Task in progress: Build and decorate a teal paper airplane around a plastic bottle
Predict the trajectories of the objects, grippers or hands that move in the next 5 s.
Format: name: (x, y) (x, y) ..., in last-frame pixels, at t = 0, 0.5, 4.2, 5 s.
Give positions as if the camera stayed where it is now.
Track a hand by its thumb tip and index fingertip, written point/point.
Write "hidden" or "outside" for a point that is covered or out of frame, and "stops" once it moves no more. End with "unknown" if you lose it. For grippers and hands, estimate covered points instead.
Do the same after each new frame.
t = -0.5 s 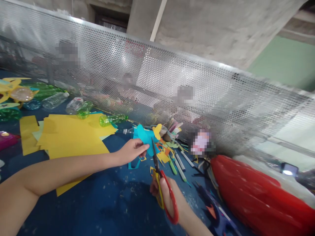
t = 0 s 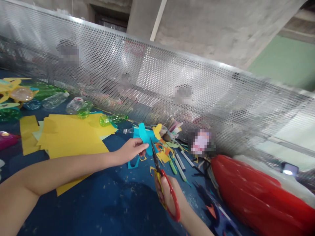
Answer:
teal paper cutout: (146, 138) (146, 138) (147, 143) (148, 144)

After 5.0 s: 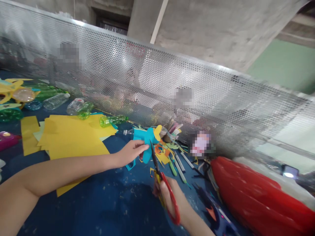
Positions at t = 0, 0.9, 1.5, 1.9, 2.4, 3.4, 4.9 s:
red and yellow scissors: (159, 176) (161, 176) (162, 176) (166, 173) (169, 170) (172, 170) (172, 170)
teal paper cutout: (148, 146) (153, 155) (154, 157) (152, 155) (147, 161) (153, 168) (147, 168)
left hand: (149, 145)/(142, 153) (154, 154)/(149, 165) (155, 154)/(149, 167) (154, 154)/(148, 166) (151, 166)/(148, 165) (146, 160)/(147, 158) (143, 152)/(145, 151)

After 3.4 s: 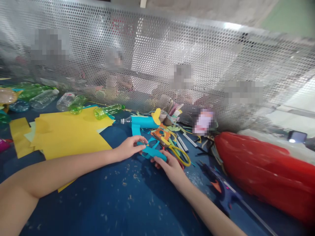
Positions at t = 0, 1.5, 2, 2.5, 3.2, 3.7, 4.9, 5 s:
teal paper cutout: (154, 153) (148, 154) (147, 156) (148, 158) (148, 160) stops
plastic bottle airplane with teal wings: (142, 122) (142, 122) (141, 121) (133, 120) (140, 135) (140, 135) (143, 136) (142, 136)
left hand: (146, 146)/(147, 144) (142, 139)/(145, 138) (128, 124)/(131, 120) (133, 134)/(133, 128) (145, 160)/(149, 154) (144, 159)/(149, 153) (142, 162)/(150, 156) (142, 162)/(150, 156)
right hand: (153, 155)/(154, 157) (152, 156)/(151, 157) (151, 158)/(149, 157) (151, 158)/(148, 159) (150, 163)/(148, 164) stops

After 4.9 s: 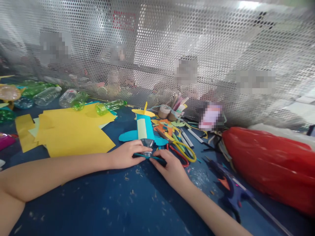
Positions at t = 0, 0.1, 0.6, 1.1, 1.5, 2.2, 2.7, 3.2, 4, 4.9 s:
teal paper cutout: (149, 157) (149, 156) (150, 161) (153, 169) stops
dark blue hot glue gun: (233, 187) (233, 187) (233, 187) (233, 184) (243, 181) (204, 172) (180, 173) (177, 173) (185, 171) (180, 176)
left hand: (145, 157)/(153, 151) (144, 157)/(152, 151) (146, 150)/(152, 147) (147, 163)/(149, 154) (150, 185)/(155, 172) (152, 190)/(153, 176) (153, 190)/(152, 175) (153, 190)/(151, 176) (153, 187)/(153, 174) (145, 144)/(153, 144)
right hand: (152, 157)/(152, 158) (152, 158)/(151, 158) (160, 165)/(155, 165) (223, 184)/(240, 208) (235, 191)/(232, 195) (195, 180)/(199, 193) (176, 179)/(186, 196) (176, 178)/(181, 195) (180, 176)/(193, 198) (174, 182)/(174, 189)

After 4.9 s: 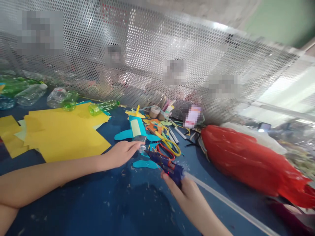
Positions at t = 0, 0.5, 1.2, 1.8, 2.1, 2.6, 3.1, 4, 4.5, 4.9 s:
left hand: (139, 143)/(146, 142) (139, 137)/(145, 142) (137, 134)/(145, 138) stops
right hand: (164, 173)/(164, 179) (163, 176)/(162, 170) (159, 172)/(157, 167) (161, 172)/(159, 163) (159, 174)/(161, 162) (158, 173)/(159, 164) (162, 174)/(160, 165) (163, 175)/(161, 166) (164, 174)/(162, 164) (161, 174)/(160, 167)

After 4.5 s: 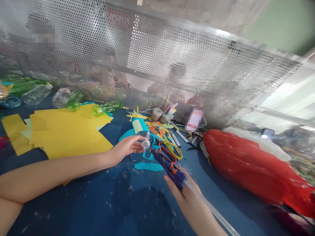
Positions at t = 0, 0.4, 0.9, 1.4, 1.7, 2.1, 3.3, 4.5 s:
teal paper cutout: (149, 167) (149, 167) (149, 167) (149, 167) (149, 167) (149, 167) (147, 164) (142, 146)
dark blue hot glue gun: (173, 170) (169, 172) (174, 170) (172, 169) (172, 169) (196, 167) (204, 174) (204, 174)
left hand: (141, 135)/(147, 140) (141, 135)/(147, 140) (140, 135)/(147, 140) (141, 136)/(147, 141) (140, 136)/(147, 141) (140, 136)/(146, 141) (135, 138)/(140, 139) (142, 150)/(143, 140)
right hand: (167, 176)/(164, 167) (164, 177)/(162, 169) (168, 174)/(164, 166) (166, 174)/(163, 165) (166, 175)/(163, 166) (188, 168)/(181, 175) (158, 167)/(155, 167) (146, 147)/(148, 151)

